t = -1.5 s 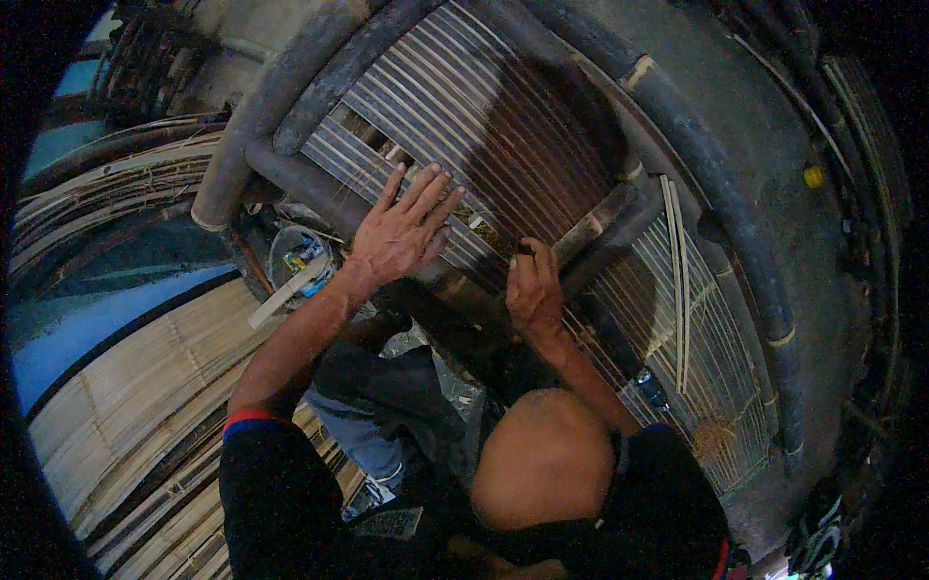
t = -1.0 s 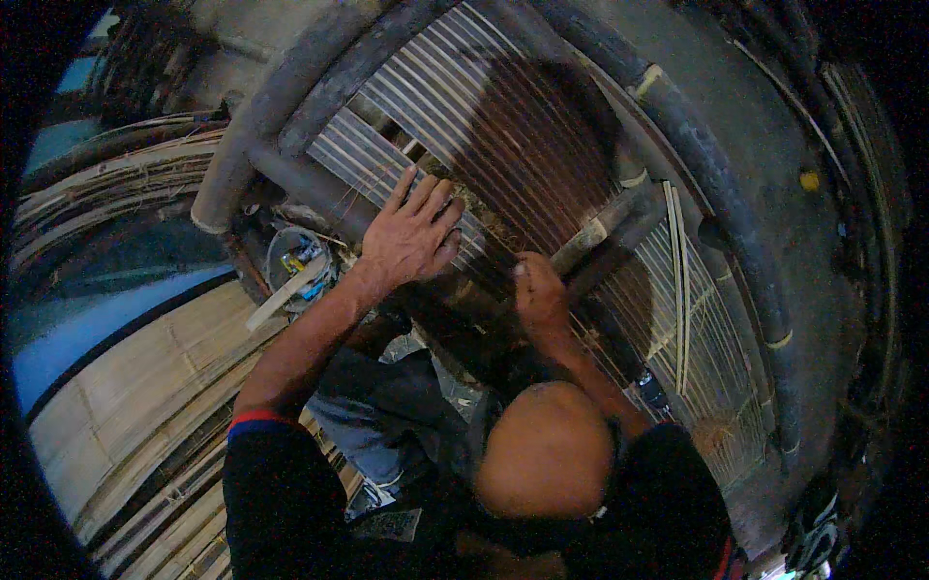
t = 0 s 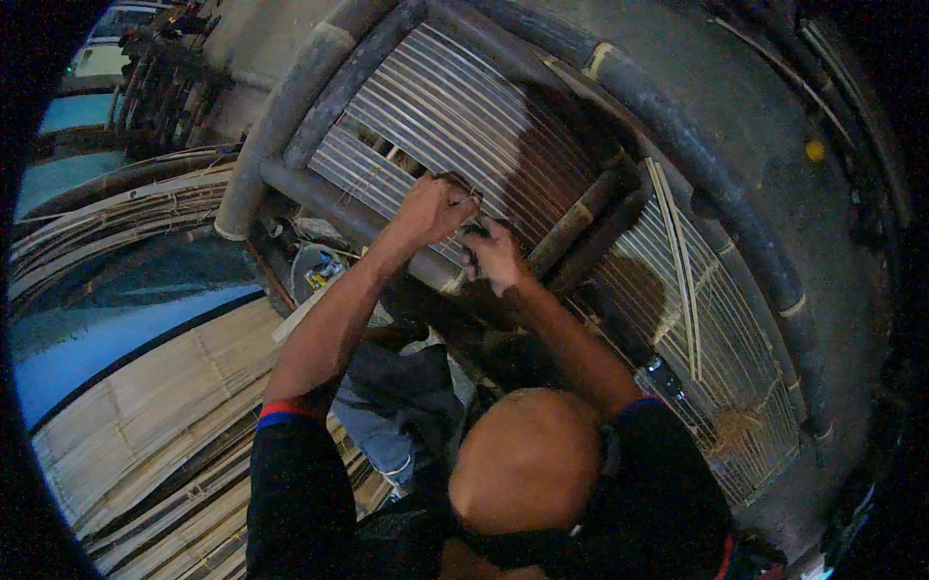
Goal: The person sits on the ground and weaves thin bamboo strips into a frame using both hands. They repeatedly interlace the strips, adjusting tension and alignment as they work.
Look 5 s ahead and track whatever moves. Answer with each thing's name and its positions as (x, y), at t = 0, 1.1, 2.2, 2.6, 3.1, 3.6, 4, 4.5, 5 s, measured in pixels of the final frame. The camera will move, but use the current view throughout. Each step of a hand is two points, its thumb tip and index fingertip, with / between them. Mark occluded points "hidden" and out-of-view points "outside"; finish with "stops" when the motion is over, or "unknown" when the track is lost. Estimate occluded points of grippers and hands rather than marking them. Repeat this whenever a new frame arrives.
thin rattan binding strand: (473, 220) (487, 234) (406, 284) (388, 313) (398, 378) (397, 406) (458, 336) (461, 247) (466, 245)
left hand: (470, 206)/(462, 208) (464, 221)/(459, 208) (320, 225)/(386, 200) (232, 383)/(287, 335) (307, 322)/(370, 290) (253, 436)/(253, 441) (335, 278)/(332, 265) (463, 299)/(458, 278) (472, 307)/(470, 292)
right hand: (464, 233)/(463, 226) (507, 252)/(518, 248) (399, 298)/(399, 237) (395, 279)/(394, 264) (410, 424)/(412, 418) (461, 318)/(469, 298) (470, 257)/(493, 242) (470, 227)/(489, 229) (461, 254)/(473, 259)

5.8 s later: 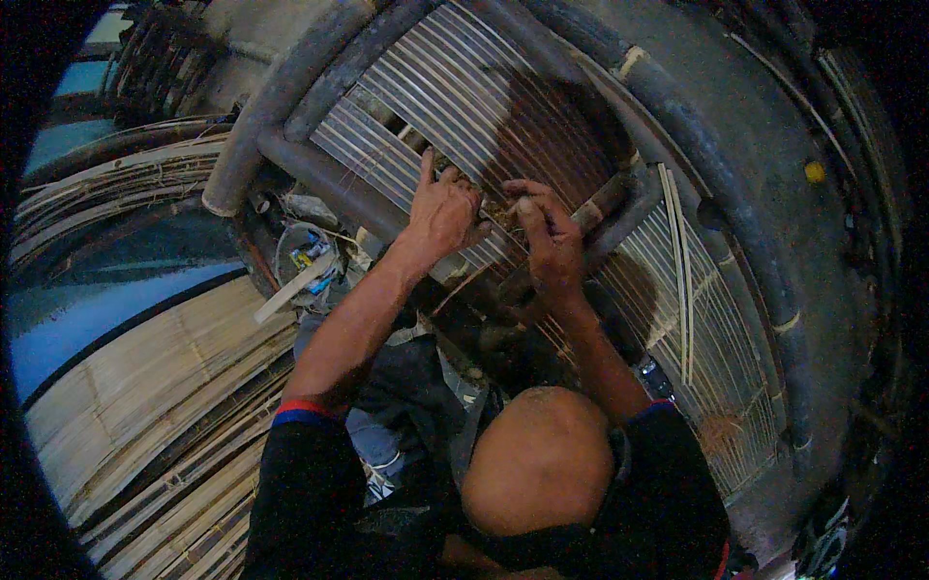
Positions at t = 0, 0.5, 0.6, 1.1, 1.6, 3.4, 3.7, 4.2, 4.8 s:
thin rattan binding strand: (493, 220) (467, 302) (477, 307) (421, 266) (440, 229) hidden hidden hidden hidden
thin rattan binding strand: (369, 164) (369, 164) (369, 164) (369, 164) (369, 164) (369, 164) (369, 164) (369, 164) (381, 126)
long steel knife: (649, 368) (649, 368) (649, 368) (649, 368) (649, 368) (714, 335) (707, 322) hidden hidden
left hand: (482, 225)/(475, 192) (485, 258)/(495, 244) (487, 260)/(495, 246) (378, 344)/(356, 346) (231, 335)/(226, 338) (443, 200)/(436, 175) (439, 240)/(435, 228) (466, 242)/(459, 238) (413, 213)/(406, 204)
right hand: (527, 198)/(515, 210) (499, 216)/(493, 239) (497, 225)/(488, 244) (695, 134)/(715, 123) (695, 136)/(719, 127) (652, 410)/(679, 403) (678, 360)/(695, 338) (457, 153)/(411, 137) (399, 124)/(397, 133)

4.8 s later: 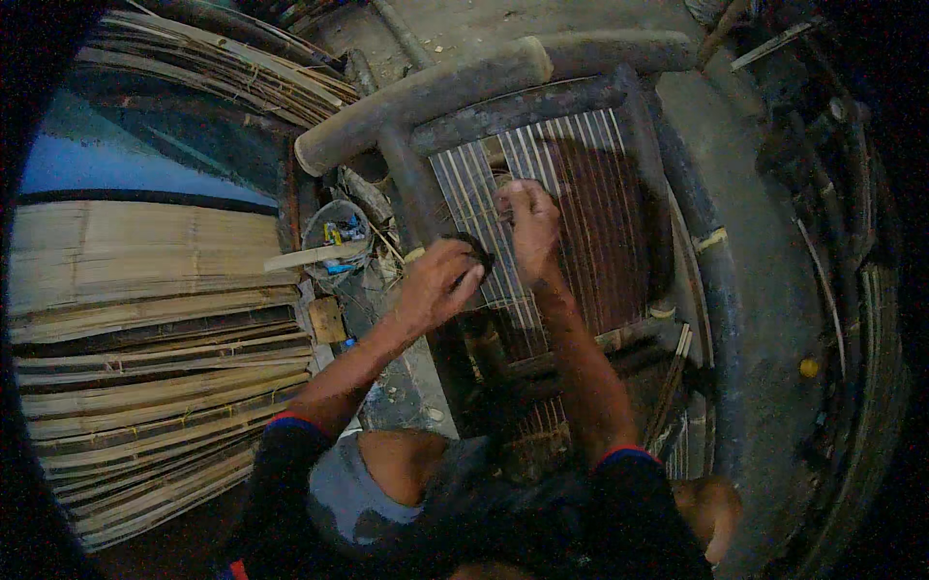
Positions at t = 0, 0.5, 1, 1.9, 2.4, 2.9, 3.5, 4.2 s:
thin rattan binding strand: (496, 188) (509, 190) (502, 197) (490, 176) (489, 177) (487, 173) (507, 204) (507, 202)
left hand: (479, 274)/(477, 263) (495, 198)/(495, 182) (515, 169)/(500, 169) (483, 143)/(491, 151) (485, 160)/(493, 154) (483, 153)/(493, 144) (504, 185)/(485, 181) (499, 193)/(498, 190)
right hand: (507, 191)/(499, 196) (526, 201)/(522, 192) (489, 196)/(488, 201) (488, 193)/(487, 207) (486, 189)/(486, 204) (485, 188)/(481, 201) (490, 193)/(484, 195) (495, 228)/(509, 227)

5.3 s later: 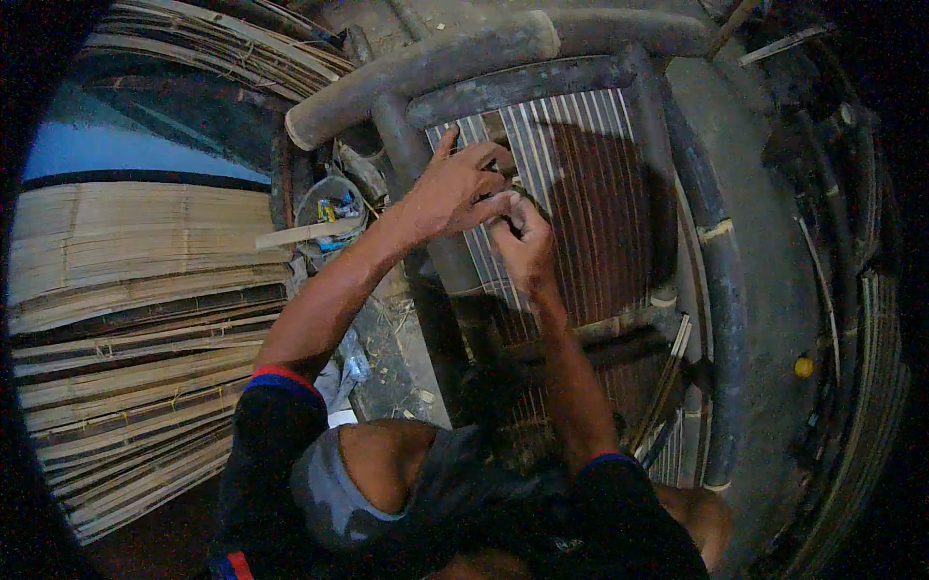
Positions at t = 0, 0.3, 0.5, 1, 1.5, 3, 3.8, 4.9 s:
thin rattan binding strand: (509, 194) (459, 203) (340, 259) (416, 269) (511, 194) (542, 251) (591, 203) (522, 184)
left hand: (511, 203)/(505, 189) (450, 181)/(474, 174) (241, 161)/(299, 114) (170, 322)/(161, 326) (497, 204)/(503, 167) (504, 167)/(524, 143) (510, 180)/(516, 162) (540, 171)/(500, 165)
right hand: (503, 207)/(499, 201) (449, 209)/(482, 158) (374, 290)/(387, 226) (485, 226)/(509, 209) (531, 202)/(526, 198) (552, 280)/(556, 287) (655, 228)/(635, 239) (514, 162)/(509, 165)

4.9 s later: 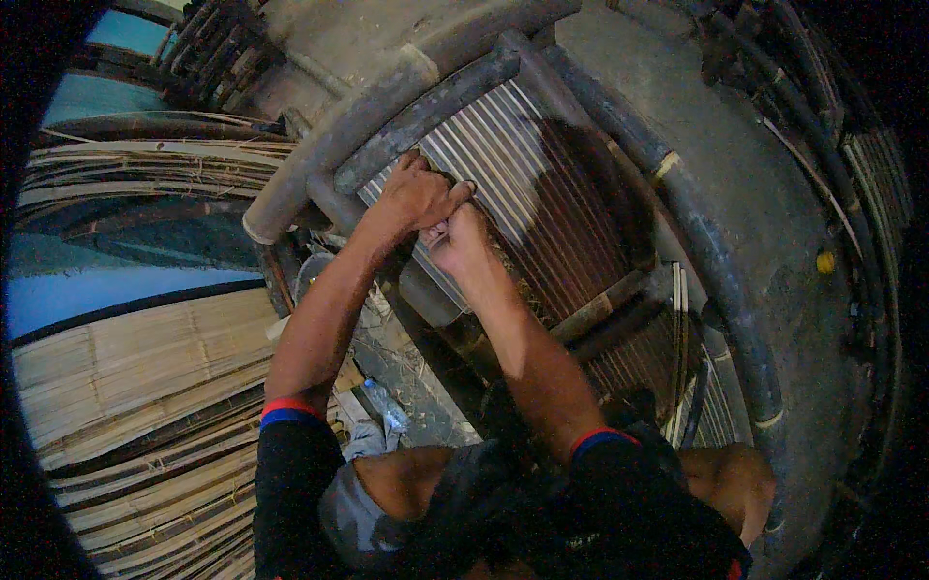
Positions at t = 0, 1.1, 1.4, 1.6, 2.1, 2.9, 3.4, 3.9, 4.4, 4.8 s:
thin rattan binding strand: (457, 206) (452, 233) (450, 251) (444, 227) (394, 248) (349, 335) (366, 374) (413, 275) (446, 265) (454, 226)
left hand: (466, 189)/(434, 197) (453, 199)/(444, 207) (450, 214)/(441, 214) (431, 201)/(435, 213) (389, 216)/(407, 242) (321, 283)/(394, 284) (173, 407)/(161, 405) (318, 317)/(309, 303) (442, 235)/(443, 197) (455, 237)/(448, 210)
right hand: (442, 189)/(438, 195) (450, 208)/(441, 212) (447, 225)/(441, 234) (444, 199)/(459, 186) (374, 282)/(386, 247) (352, 324)/(344, 316) (381, 371)/(390, 356) (460, 264)/(480, 239) (444, 278)/(438, 286) (458, 216)/(451, 221)

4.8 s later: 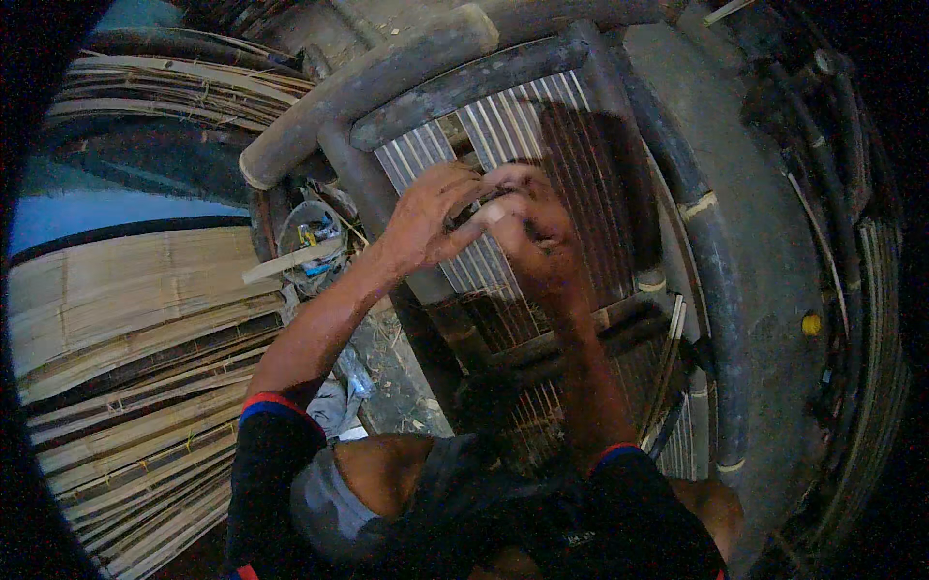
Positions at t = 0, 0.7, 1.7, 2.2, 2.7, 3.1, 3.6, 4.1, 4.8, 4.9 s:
thin rattan binding strand: hidden hidden (524, 299) (529, 292) (509, 270) (507, 264) (518, 273) (523, 270) (514, 289) (514, 289)
thin rattan binding strand: (483, 210) (486, 203) (431, 207) stops
left hand: (480, 221)/(480, 190) (476, 225)/(472, 215) (506, 302)/(513, 274) (516, 269)/(513, 262) (528, 249)/(508, 253) (522, 249)/(513, 246) (528, 269)/(510, 252) (508, 229)/(504, 214) (516, 271)/(514, 264) (516, 271)/(514, 265)
right hand: (501, 207)/(488, 208) (489, 178)/(479, 182) (538, 287)/(531, 304) (548, 308)/(547, 307) (499, 292)/(502, 283) (501, 271)/(500, 275) (520, 265)/(512, 275) (538, 313)/(548, 310) (520, 294)/(511, 296) (520, 294)/(512, 296)

